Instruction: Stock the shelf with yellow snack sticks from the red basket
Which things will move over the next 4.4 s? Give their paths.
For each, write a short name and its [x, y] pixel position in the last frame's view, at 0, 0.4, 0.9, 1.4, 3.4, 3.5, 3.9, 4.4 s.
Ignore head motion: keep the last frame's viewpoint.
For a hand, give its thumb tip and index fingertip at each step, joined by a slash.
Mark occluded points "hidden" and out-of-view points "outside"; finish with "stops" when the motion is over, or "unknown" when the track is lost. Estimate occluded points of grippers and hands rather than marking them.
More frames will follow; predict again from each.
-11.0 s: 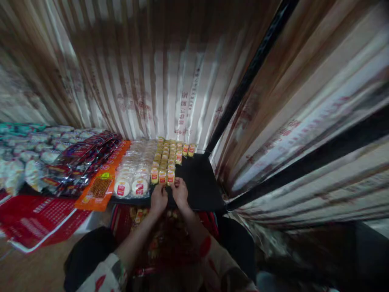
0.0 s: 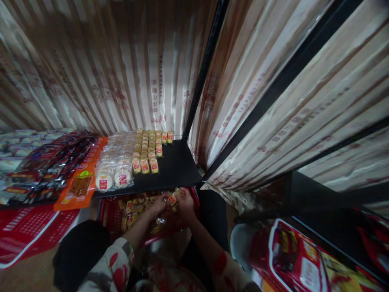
yellow wrapped snack stick: [173, 198] [174, 192] [180, 174] [181, 158] [174, 135] stops
left hand: [174, 203]/[172, 198] [176, 197]/[172, 195] [182, 179]/[178, 179] [179, 163]/[179, 162] [175, 141]/[174, 140] [175, 141]/[174, 140] [175, 142]/[175, 142] [177, 151]/[180, 152]
right hand: [177, 193]/[179, 189] [178, 189]/[181, 184] [181, 178]/[183, 174] [183, 162]/[184, 158] [176, 138]/[176, 134] [177, 138]/[177, 135] [177, 141]/[179, 137] [180, 151]/[179, 147]

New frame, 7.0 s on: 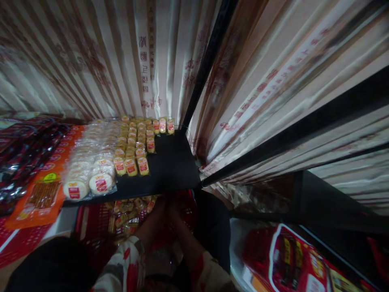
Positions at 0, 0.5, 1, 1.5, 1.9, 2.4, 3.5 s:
yellow wrapped snack stick: hidden hidden [162, 204] [166, 207] [171, 206] [175, 191] [180, 151]

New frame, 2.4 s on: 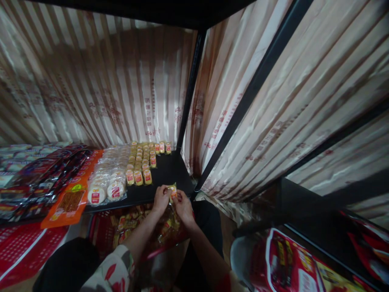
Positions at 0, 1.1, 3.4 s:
yellow wrapped snack stick: [173, 194] [176, 167] [174, 148]
left hand: [170, 190]/[171, 190] [173, 169]/[175, 167] unknown
right hand: [174, 196]/[174, 191] [177, 169]/[177, 166] [174, 152]/[174, 151]

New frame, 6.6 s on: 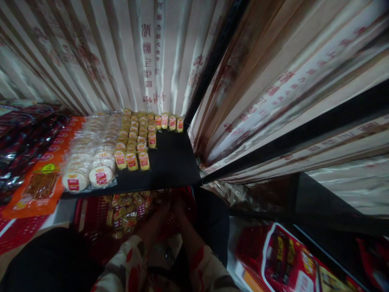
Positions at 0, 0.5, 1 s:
right hand: [170, 193]/[171, 196] [169, 198]/[169, 198] [173, 208]/[167, 194]

